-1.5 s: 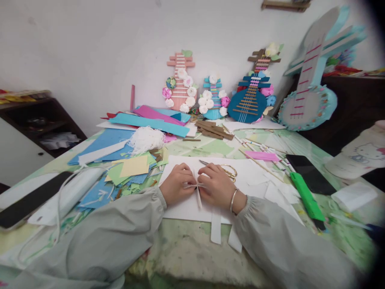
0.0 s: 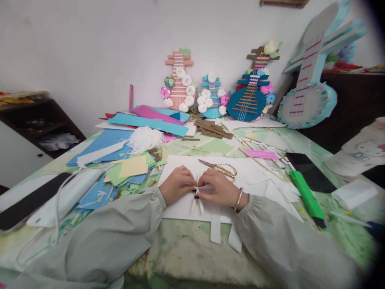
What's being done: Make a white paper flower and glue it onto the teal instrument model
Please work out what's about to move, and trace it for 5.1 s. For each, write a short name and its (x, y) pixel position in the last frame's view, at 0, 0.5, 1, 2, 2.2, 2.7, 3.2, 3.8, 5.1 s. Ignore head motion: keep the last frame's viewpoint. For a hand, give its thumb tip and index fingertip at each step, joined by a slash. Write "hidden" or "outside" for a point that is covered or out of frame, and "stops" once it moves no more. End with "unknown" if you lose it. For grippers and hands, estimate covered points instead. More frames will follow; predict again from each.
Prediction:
right hand: (198, 193)/(200, 190) (201, 191)/(201, 189) (198, 187)/(198, 188) (206, 180)/(204, 182) (210, 177)/(204, 177) (211, 181)/(204, 181) (201, 184)/(199, 186) (201, 185)/(201, 189) (200, 188)/(201, 190)

